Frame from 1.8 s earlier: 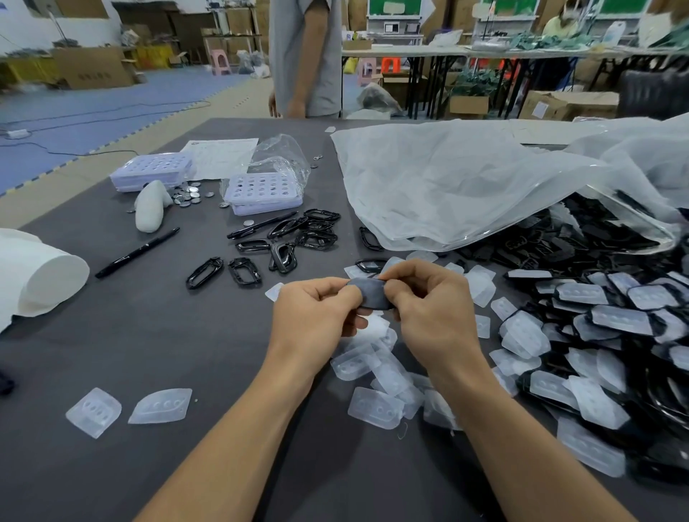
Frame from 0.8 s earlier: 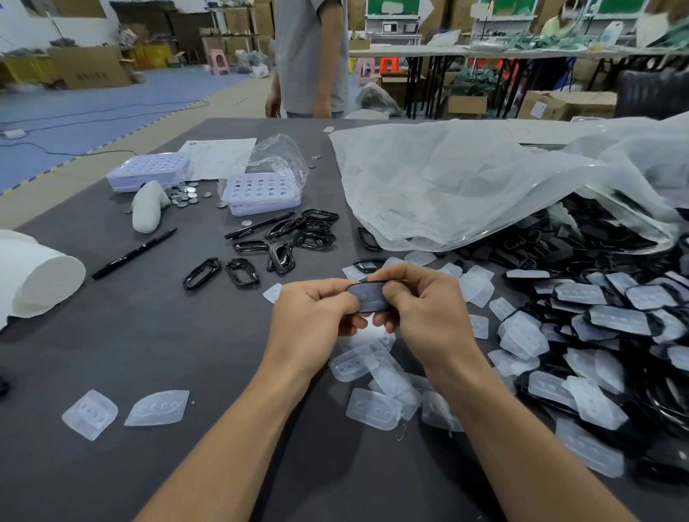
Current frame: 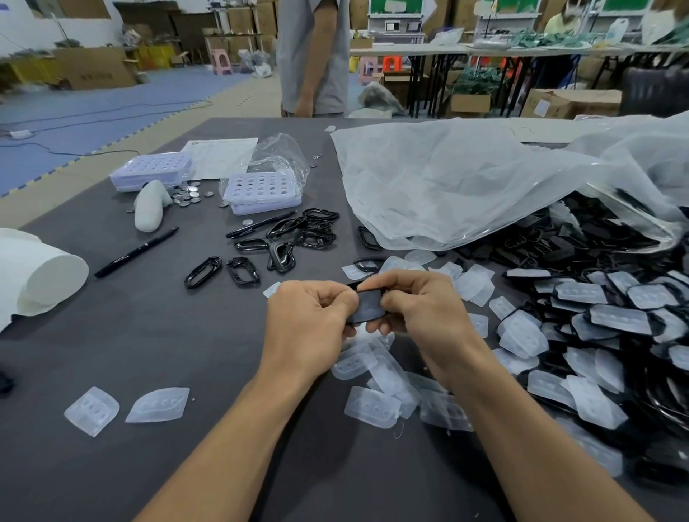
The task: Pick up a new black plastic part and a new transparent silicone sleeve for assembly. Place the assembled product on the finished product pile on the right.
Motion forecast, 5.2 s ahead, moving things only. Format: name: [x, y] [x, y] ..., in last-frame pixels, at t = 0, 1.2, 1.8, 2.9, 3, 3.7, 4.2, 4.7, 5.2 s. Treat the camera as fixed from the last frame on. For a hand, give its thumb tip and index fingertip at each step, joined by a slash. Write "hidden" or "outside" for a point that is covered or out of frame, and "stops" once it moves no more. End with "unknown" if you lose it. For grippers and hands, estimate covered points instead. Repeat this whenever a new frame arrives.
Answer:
black key fob shell with silicone sleeve: [368, 305] [364, 299] [364, 308] [592, 298] [594, 300] [604, 320] [604, 320] hidden hidden
glossy black plastic shell: hidden hidden hidden hidden hidden hidden [583, 437] [479, 344] hidden
transparent silicone sleeve: hidden hidden hidden hidden hidden hidden [429, 377] [396, 341] [348, 296]
left hand: [347, 298]/[361, 309] [355, 315]/[366, 301] [353, 317]/[364, 310] [409, 348]/[419, 327] [422, 368]/[426, 351] [405, 341]/[416, 355] [427, 354]/[429, 354] [390, 327]/[403, 338] [353, 295]/[352, 300]
right hand: [386, 306]/[361, 293] [372, 307]/[358, 295] [377, 321]/[347, 296] [619, 320]/[557, 287] [594, 336]/[546, 326] [617, 413]/[596, 394] [592, 468]/[587, 427] [476, 371]/[481, 339] [349, 295]/[346, 299]

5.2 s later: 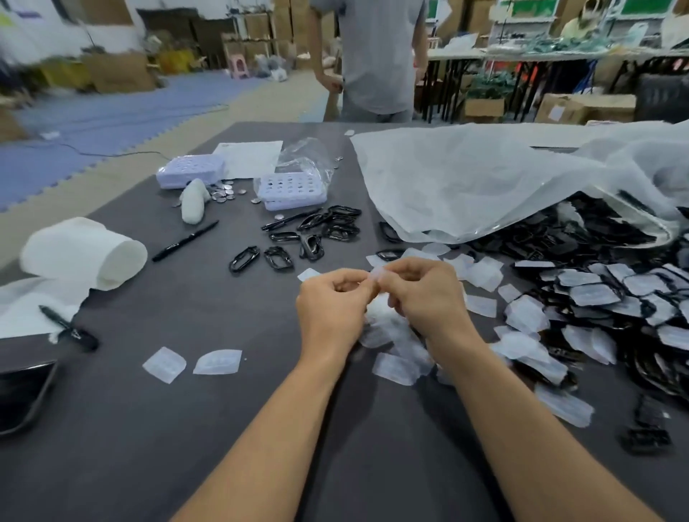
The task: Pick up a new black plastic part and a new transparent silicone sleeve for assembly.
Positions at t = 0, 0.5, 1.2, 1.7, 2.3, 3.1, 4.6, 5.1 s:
black plastic oval frame: [311, 248] [316, 249] [351, 298] [362, 300] [372, 291] [382, 295] [384, 280] [383, 278]
transparent silicone sleeve: [376, 277] [378, 299] hidden hidden hidden hidden hidden hidden
black plastic button insert: hidden hidden hidden hidden hidden [393, 286] [408, 270] [389, 283]
left hand: [380, 275]/[380, 280] [311, 256]/[321, 235] [345, 282]/[356, 280] [358, 267]/[369, 273] [366, 266]/[380, 269] [384, 269]/[387, 265] [379, 289]/[380, 264] [377, 284]/[382, 261]
right hand: [376, 276]/[374, 279] [386, 295]/[381, 298] [436, 294]/[416, 269] [426, 280]/[434, 269] [497, 238]/[481, 239] [397, 273]/[387, 277] [406, 269]/[412, 251] [400, 281]/[387, 265]

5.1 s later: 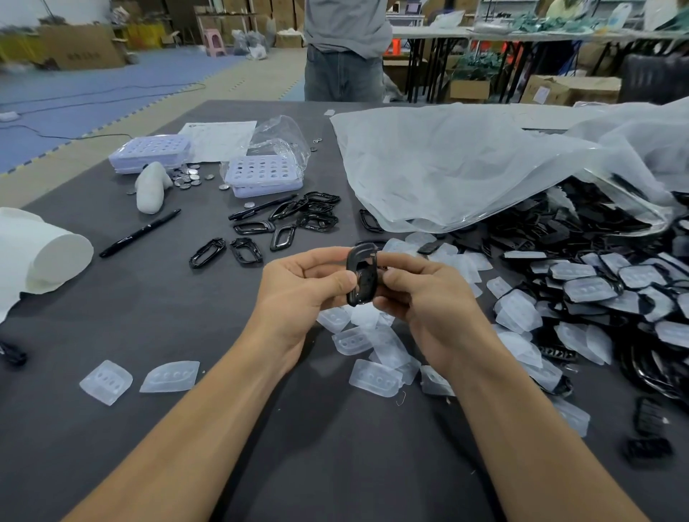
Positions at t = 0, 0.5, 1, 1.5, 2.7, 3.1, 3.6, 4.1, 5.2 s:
black plastic oval frame: [362, 274] [366, 283] [362, 281] [355, 283] [369, 266] [341, 282] [333, 286] [353, 309] [356, 293]
black plastic button insert: [368, 280] [369, 277] [365, 277] [358, 279] [373, 265] [341, 281] [333, 285] [353, 307] hidden
left hand: [355, 282]/[360, 256] [358, 287]/[361, 264] [351, 281]/[356, 259] [354, 285]/[361, 249] [341, 266]/[348, 277] [335, 278]/[338, 278] [327, 278]/[334, 268] [345, 298]/[368, 291] [356, 282]/[371, 264]
right hand: [381, 277]/[367, 260] [375, 283]/[366, 269] [367, 285]/[363, 285] [362, 285]/[359, 288] [386, 272]/[377, 264] [436, 267]/[409, 258] [379, 292]/[375, 293] [383, 278]/[379, 284] [370, 277]/[373, 270]

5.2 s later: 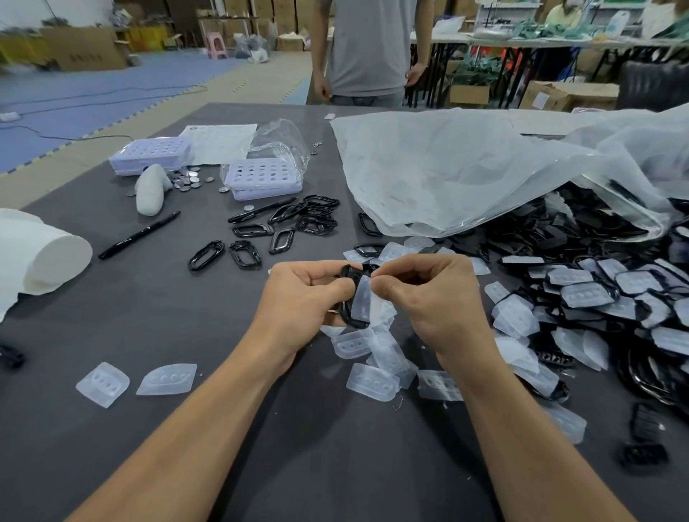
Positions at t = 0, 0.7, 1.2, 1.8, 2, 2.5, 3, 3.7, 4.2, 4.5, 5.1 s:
black plastic oval frame: [353, 297] [353, 302] [360, 308] [365, 306] [362, 306] [354, 291] [350, 293] [355, 290] [357, 291] [355, 293] [365, 281]
transparent silicone sleeve: [363, 298] [366, 293] [360, 307] [364, 307] [362, 308] [354, 290] [350, 292] [356, 289] [356, 289] [355, 292] [364, 281]
left hand: [354, 285]/[368, 268] [351, 291]/[368, 279] [348, 289]/[375, 283] [356, 306]/[382, 287] [359, 309]/[378, 281] [348, 290]/[363, 273] [348, 279]/[356, 271] [346, 283]/[359, 275] [347, 288]/[365, 275] [347, 282]/[358, 279] [339, 281]/[347, 275]
right hand: [367, 281]/[370, 274] [374, 276]/[375, 277] [363, 283]/[365, 286] [361, 276]/[369, 287] [362, 280]/[368, 291] [358, 290]/[364, 281] [354, 299]/[350, 289] [360, 303]/[353, 285] [361, 286]/[356, 283] [360, 296]/[352, 285] [375, 286]/[375, 263]

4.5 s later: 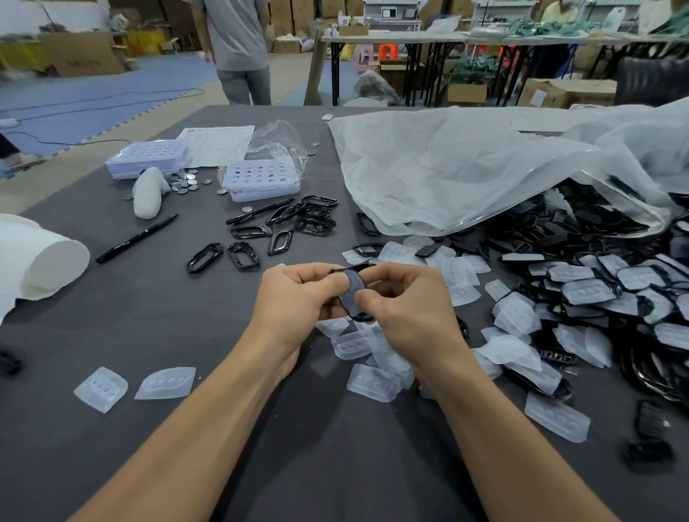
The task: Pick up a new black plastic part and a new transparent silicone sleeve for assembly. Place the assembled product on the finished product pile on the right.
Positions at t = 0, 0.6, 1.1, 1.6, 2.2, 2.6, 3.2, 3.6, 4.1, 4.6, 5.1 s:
black plastic oval frame: [354, 294] [364, 281] [368, 283] [368, 286] [365, 294] [367, 291] [367, 289] [363, 296] [363, 296] [363, 295] [585, 264]
transparent silicone sleeve: [354, 293] [363, 281] [366, 283] [367, 286] [364, 294] [366, 291] [365, 289] [363, 296] [363, 294] [363, 295] [585, 263]
left hand: [346, 283]/[357, 279] [338, 282]/[346, 275] [348, 290]/[358, 292] [351, 291]/[357, 295] [351, 285]/[354, 297] [351, 284]/[362, 296] [345, 297]/[356, 290] [351, 299]/[356, 294] [349, 301]/[356, 297] [348, 290]/[357, 297] [396, 310]/[398, 290]
right hand: [360, 296]/[351, 285] [374, 285]/[374, 263] [373, 282]/[363, 265] [370, 290]/[361, 269] [369, 282]/[354, 286] [374, 278]/[364, 283] [374, 301]/[362, 271] [380, 308]/[355, 286] [365, 303]/[351, 287] [363, 315]/[350, 281] [565, 278]/[577, 262]

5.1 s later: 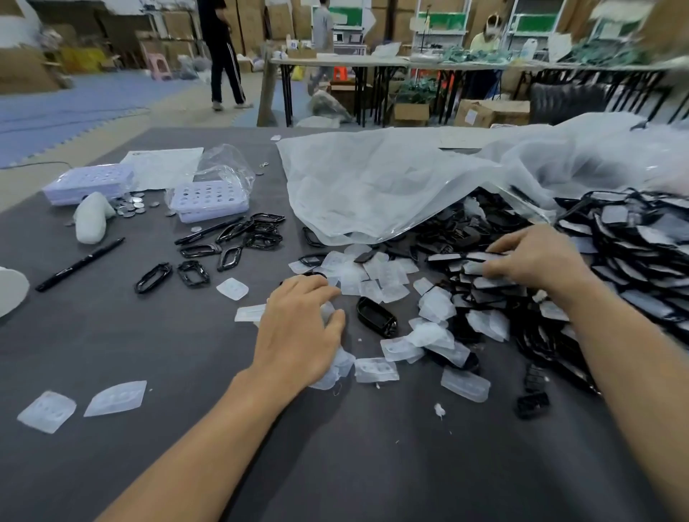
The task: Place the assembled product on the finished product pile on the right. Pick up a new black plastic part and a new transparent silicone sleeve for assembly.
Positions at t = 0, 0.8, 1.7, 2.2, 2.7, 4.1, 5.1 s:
transparent silicone sleeve: hidden hidden [318, 290] [324, 286] [356, 297] hidden hidden
black plastic oval frame: [229, 258] [229, 258] [229, 258] [242, 252] [285, 286] [301, 288] [300, 281]
left hand: [336, 309]/[339, 292] [308, 293]/[303, 266] [307, 291]/[304, 287] [241, 253]/[240, 250] [261, 267]/[273, 262] [301, 282]/[302, 275] [302, 279]/[301, 265]
right hand: [474, 271]/[483, 257] [366, 297]/[351, 289] [319, 282]/[320, 282] [327, 282]/[330, 283] [371, 259]/[360, 242] [323, 278]/[305, 277] [309, 283]/[299, 281]

